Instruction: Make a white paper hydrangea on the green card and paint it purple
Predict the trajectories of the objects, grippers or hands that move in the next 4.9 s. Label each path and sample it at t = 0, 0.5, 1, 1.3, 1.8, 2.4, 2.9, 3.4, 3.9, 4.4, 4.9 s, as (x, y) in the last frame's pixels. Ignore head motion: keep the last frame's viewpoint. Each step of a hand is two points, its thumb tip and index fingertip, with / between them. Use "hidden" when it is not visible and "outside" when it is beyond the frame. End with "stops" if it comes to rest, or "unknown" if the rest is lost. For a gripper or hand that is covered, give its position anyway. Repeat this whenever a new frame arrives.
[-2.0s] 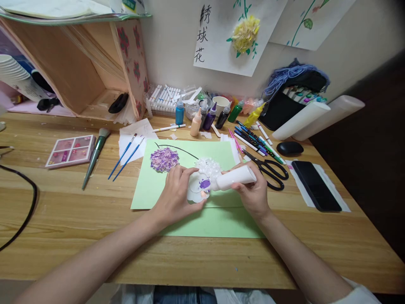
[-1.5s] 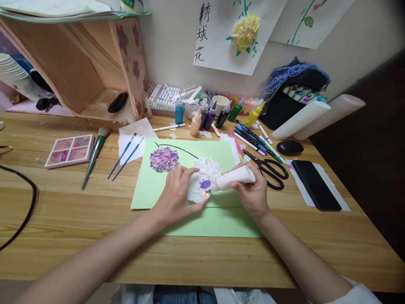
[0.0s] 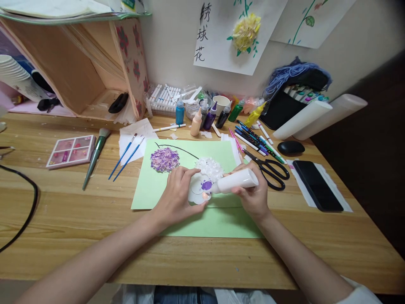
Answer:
white paint squeeze bottle: (236, 181) (234, 180) (234, 180) (233, 180) (233, 181) (241, 180) (287, 177) (288, 176) (289, 178) (283, 178) (281, 179)
white flower-shaped paint palette: (200, 188) (200, 189) (200, 190) (200, 190) (201, 190) (204, 190) (246, 189) stops
left hand: (204, 198)/(201, 173) (205, 198)/(202, 173) (205, 198)/(203, 173) (205, 198)/(203, 173) (206, 199)/(203, 174) (209, 200)/(207, 175) (249, 195)/(244, 172) (250, 196)/(242, 174) stops
right hand: (232, 189)/(235, 177) (230, 186)/(233, 179) (229, 186)/(233, 179) (227, 185)/(234, 181) (226, 186)/(233, 182) (243, 184)/(238, 174) (314, 158)/(298, 176) (307, 162)/(288, 175) (322, 152)/(289, 183) (310, 152)/(283, 184) (307, 152)/(280, 184)

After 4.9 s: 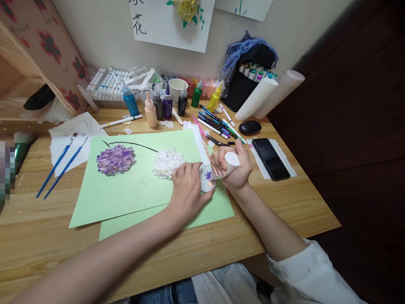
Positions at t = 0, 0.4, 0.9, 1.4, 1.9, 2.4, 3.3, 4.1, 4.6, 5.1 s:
white paint squeeze bottle: (227, 164) (226, 164) (227, 164) (226, 164) (226, 165) (226, 165) (225, 164) (231, 157) (224, 146) (249, 146)
left hand: (211, 186)/(202, 166) (210, 185)/(202, 165) (210, 186)/(202, 166) (210, 186)/(202, 166) (210, 186)/(202, 166) (210, 186)/(202, 166) (210, 187)/(202, 166) (208, 184)/(202, 165) (211, 175)/(208, 156) (233, 157)/(240, 142)
right hand: (246, 133)/(227, 169) (243, 133)/(226, 169) (235, 137)/(227, 169) (234, 137)/(225, 169) (231, 140)/(225, 170) (233, 138)/(226, 171) (233, 137)/(226, 171) (259, 126)/(238, 151) (232, 137)/(229, 137) unknown

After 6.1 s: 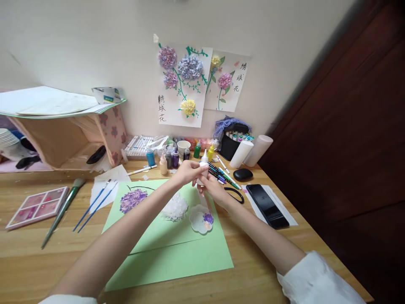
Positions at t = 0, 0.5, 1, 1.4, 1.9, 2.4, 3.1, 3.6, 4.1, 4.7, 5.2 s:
white paint squeeze bottle: (204, 165) (183, 158) (128, 149) (132, 152) (137, 156) (141, 158) stops
blue paint squeeze bottle: (151, 157) (151, 157) (151, 157) (151, 157) (148, 159) (171, 171) (237, 213) (231, 205) (229, 208) stops
left hand: (213, 166)/(204, 177) (190, 155)/(184, 165) (134, 148)/(131, 150) unknown
right hand: (197, 173)/(195, 180) (175, 163)/(176, 167) (173, 166)/(173, 167) (152, 150)/(152, 147) (145, 150)/(149, 148) (163, 168)/(168, 163) (243, 213)/(239, 214) (221, 201)/(232, 209) (213, 206)/(228, 214) (211, 206)/(226, 217) (212, 207)/(225, 217)

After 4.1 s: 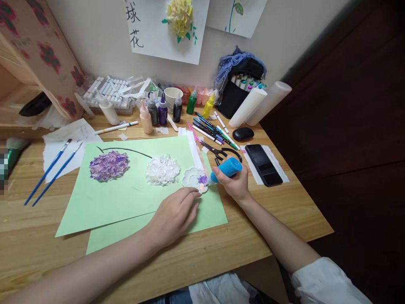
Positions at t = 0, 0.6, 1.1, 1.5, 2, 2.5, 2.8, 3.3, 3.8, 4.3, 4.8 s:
right hand: (209, 168)/(227, 177) (208, 169)/(224, 180) (208, 170)/(223, 179) (207, 170)/(222, 179) (206, 170)/(221, 180) (207, 170)/(221, 181) (206, 171)/(224, 181) (207, 171)/(226, 181) (211, 168)/(225, 178) (211, 169)/(226, 178) (218, 168)/(231, 175)

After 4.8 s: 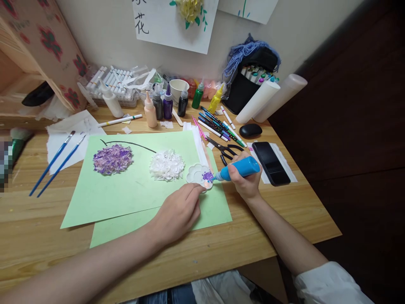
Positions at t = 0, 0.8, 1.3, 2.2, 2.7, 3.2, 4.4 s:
blue paint squeeze bottle: (239, 169) (206, 144) (105, 93) (131, 101) stops
white flower-shaped paint palette: (200, 177) (197, 180) (197, 180) (197, 180) (197, 180) (199, 178) (19, 206)
left hand: (196, 201)/(207, 191) (201, 158)/(191, 140) (120, 98)/(111, 101) (134, 99)/(128, 93) (151, 152)/(149, 135) (200, 200)/(206, 158) (15, 220)/outside
right hand: (226, 165)/(238, 173) (218, 140)/(203, 144) (185, 124)/(176, 133) (200, 108)/(199, 108) (217, 140)/(217, 142) (222, 147)/(220, 150) (53, 160)/(62, 166)

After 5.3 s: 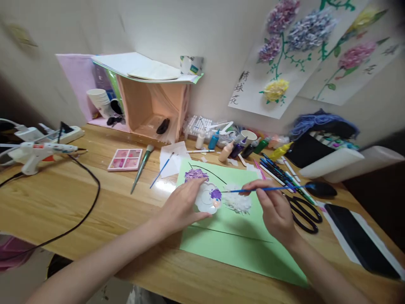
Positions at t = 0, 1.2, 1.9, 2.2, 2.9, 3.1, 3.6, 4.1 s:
white flower-shaped paint palette: (208, 198) (221, 215) stops
thin blue paintbrush: (254, 190) (273, 222) (271, 221) (268, 221) (268, 218) stops
left hand: (209, 216)/(209, 180) (223, 231)/(224, 200) stops
right hand: (258, 189)/(246, 190) (257, 222)/(250, 223) (256, 220)/(249, 222) (254, 221)/(247, 222) (253, 218)/(247, 221) stops

